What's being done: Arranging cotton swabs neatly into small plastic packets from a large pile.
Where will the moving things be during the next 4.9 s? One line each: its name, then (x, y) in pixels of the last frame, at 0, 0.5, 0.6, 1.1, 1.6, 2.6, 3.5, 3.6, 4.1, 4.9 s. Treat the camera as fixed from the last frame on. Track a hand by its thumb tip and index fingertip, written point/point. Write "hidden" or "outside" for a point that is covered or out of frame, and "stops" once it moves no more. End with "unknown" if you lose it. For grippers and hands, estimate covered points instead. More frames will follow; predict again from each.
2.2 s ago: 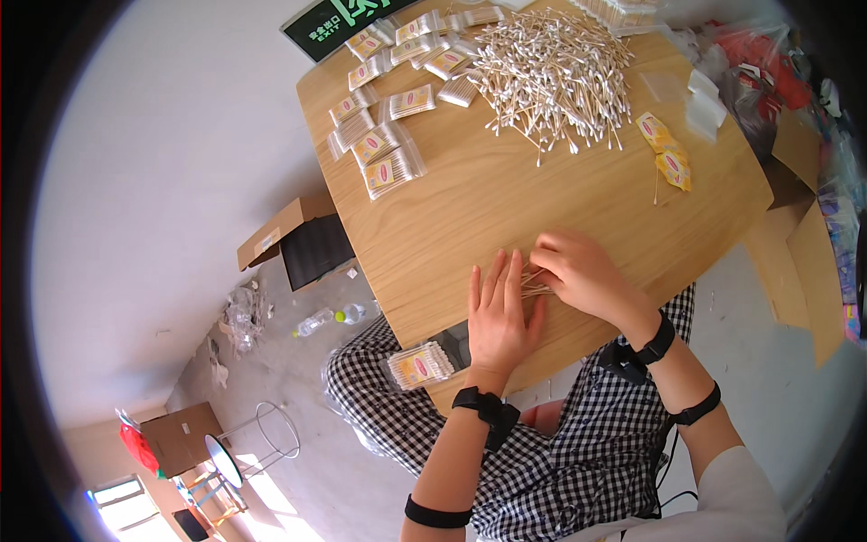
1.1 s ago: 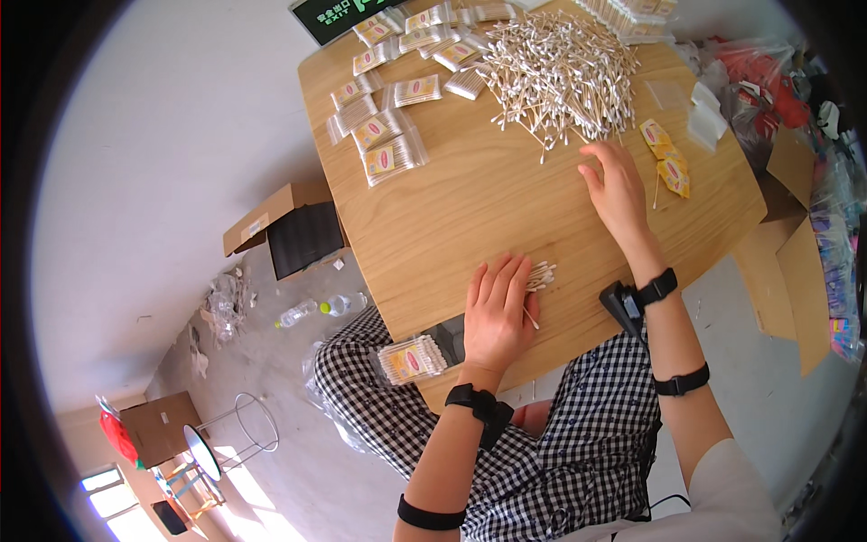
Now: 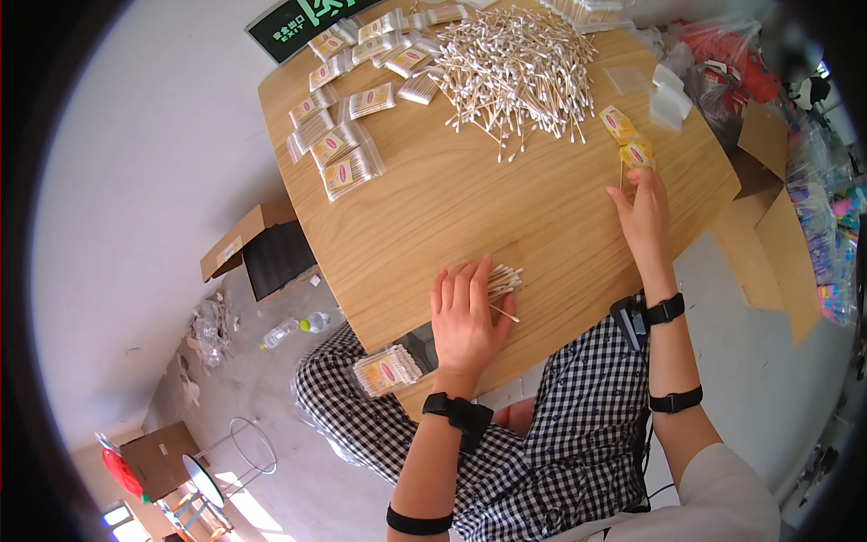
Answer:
row of cotton swabs: (499, 283) (493, 291) (498, 290) (492, 282) (486, 283) (491, 305) (489, 305) (489, 304) hidden hidden
left hand: (502, 297)/(484, 257) (517, 306)/(468, 250) (525, 307)/(475, 255) (532, 297)/(469, 251) (527, 307)/(463, 254) (531, 354)/(455, 304) (567, 376)/(516, 322) (567, 376)/(517, 322) unknown
right hand: (613, 188)/(621, 185) (512, 259)/(505, 259) (526, 246)/(518, 246) (527, 239)/(517, 237) (524, 244)/(516, 242) (529, 293)/(523, 282) (514, 307)/(516, 298) (516, 304)/(518, 297) (487, 258)/(488, 259) (499, 274)/(501, 273)

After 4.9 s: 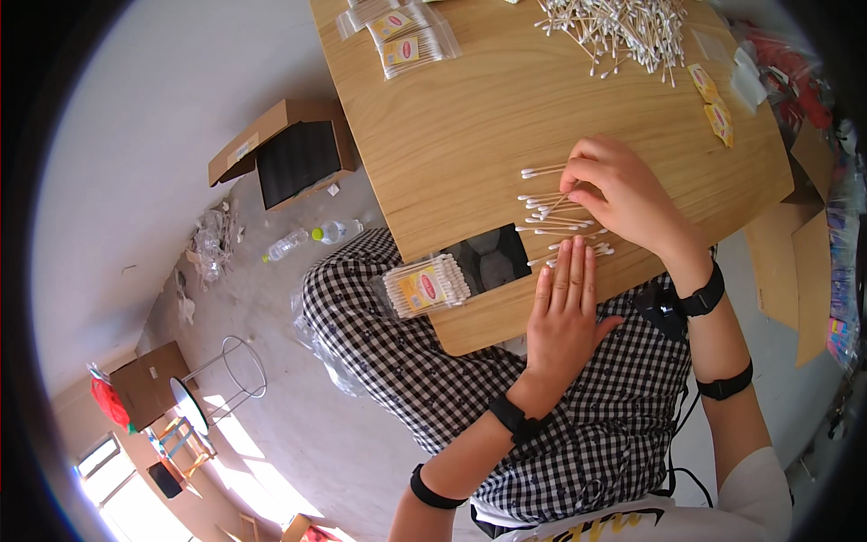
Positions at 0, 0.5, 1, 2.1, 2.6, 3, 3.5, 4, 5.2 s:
right hand: (578, 190)/(582, 189) (570, 140)/(578, 140) (618, 193)/(610, 176) (633, 186)/(600, 157) (633, 146)/(594, 123) (633, 156)/(586, 130) (643, 200)/(591, 162) (635, 189)/(625, 163) (710, 243)/(715, 243)

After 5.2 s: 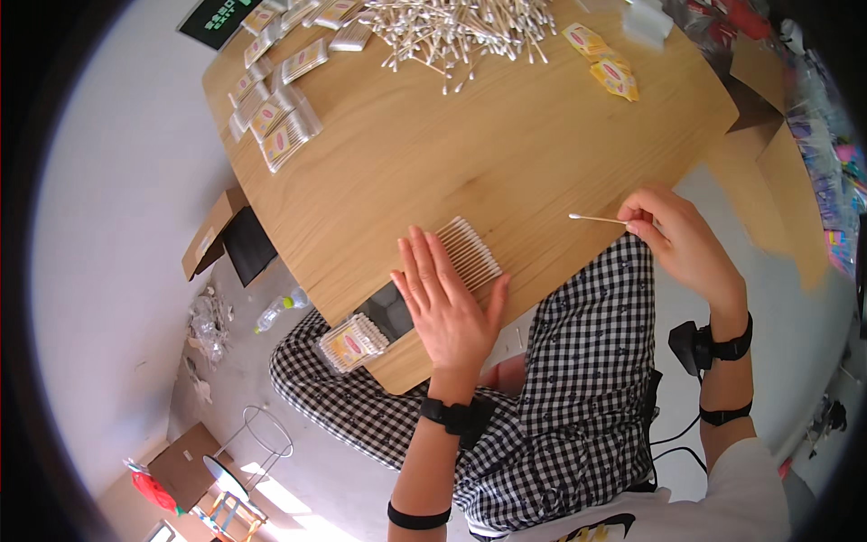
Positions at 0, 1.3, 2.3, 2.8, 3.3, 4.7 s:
left hand: (507, 275)/(433, 234) (520, 288)/(441, 237) stops
right hand: (634, 223)/(640, 222) (519, 250)/(517, 263) (523, 243)/(515, 256) (525, 241)/(509, 249) (527, 241)/(505, 242) (515, 227)/(499, 236)

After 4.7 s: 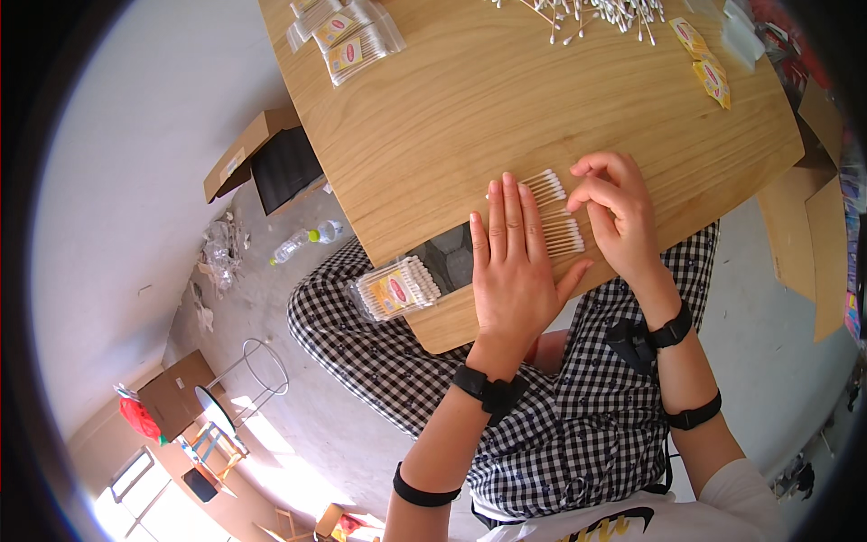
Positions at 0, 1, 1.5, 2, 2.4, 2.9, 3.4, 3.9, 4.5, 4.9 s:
row of cotton swabs: (550, 220) (551, 223) (551, 223) (554, 229) (557, 232) (554, 233) (552, 235) (558, 242) stops
right hand: (594, 197)/(579, 202) (597, 197)/(576, 192) (597, 197)/(574, 190) (590, 192)/(573, 188) (578, 154)/(584, 152) (574, 210)/(583, 209) (678, 218)/(688, 215) (744, 259)/(745, 256) (603, 246)/(600, 254) (607, 243)/(595, 244)

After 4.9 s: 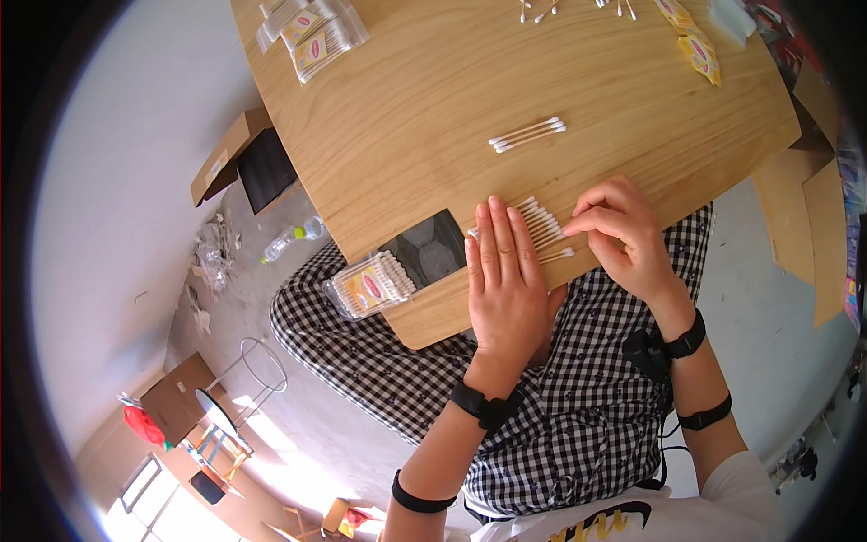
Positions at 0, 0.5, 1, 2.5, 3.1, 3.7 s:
row of cotton swabs: (538, 230) (538, 230) (537, 230) (517, 244) (496, 251) (460, 244)
left hand: (558, 281)/(510, 211) (559, 279)/(511, 211) (557, 280)/(510, 212) (521, 301)/(438, 232) (468, 274)/(428, 210) unknown
right hand: (590, 231)/(577, 233) (578, 218)/(572, 225) (577, 214)/(568, 220) (570, 191)/(563, 153) (498, 210)/(484, 150) (453, 213)/(437, 160)

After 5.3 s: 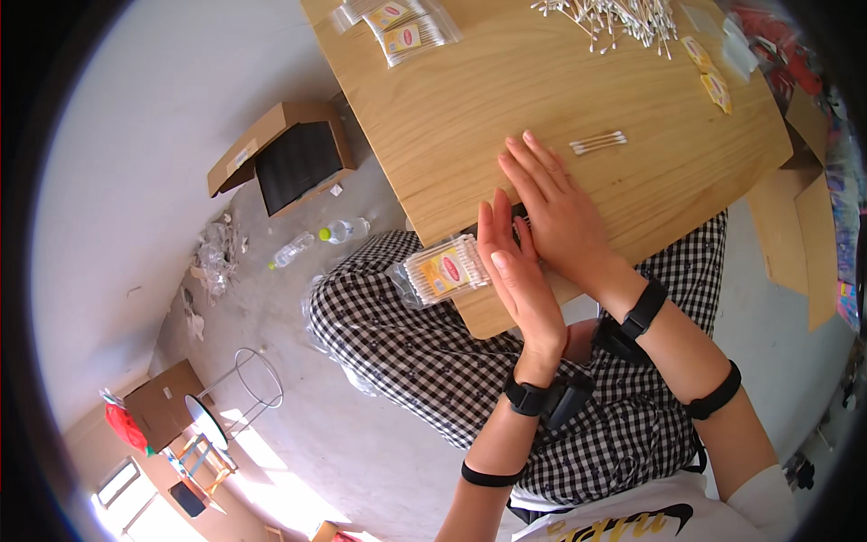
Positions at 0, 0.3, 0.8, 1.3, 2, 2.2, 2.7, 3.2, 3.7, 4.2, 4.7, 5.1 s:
row of cotton swabs: (526, 233) (537, 237) (528, 241) (510, 242) (486, 257) hidden hidden hidden hidden hidden hidden hidden
clear swab packet with yellow label: (446, 270) (446, 270) (446, 270) (457, 267) (462, 268) (458, 269) (455, 267) (452, 271) (447, 270) (527, 307) (589, 245) (582, 246)
left hand: (491, 259)/(483, 204) (503, 249)/(490, 201) (481, 266)/(470, 209) (413, 229)/(420, 250) (413, 227)/(433, 247) (412, 228)/(431, 249) (418, 233)/(423, 249) (469, 293)/(447, 242) (452, 269)/(423, 248) (536, 310)/(516, 292) (580, 244)/(576, 236) (565, 243)/(570, 231)
right hand: (519, 207)/(508, 158) (530, 191)/(517, 145) (527, 198)/(507, 154) (513, 196)/(491, 152) (480, 213)/(460, 167) (460, 220)/(453, 164) (463, 213)/(448, 163) (486, 239)/(461, 189) (496, 240)/(475, 198) (576, 277)/(510, 268) (598, 232)/(564, 220) (592, 235)/(565, 220)

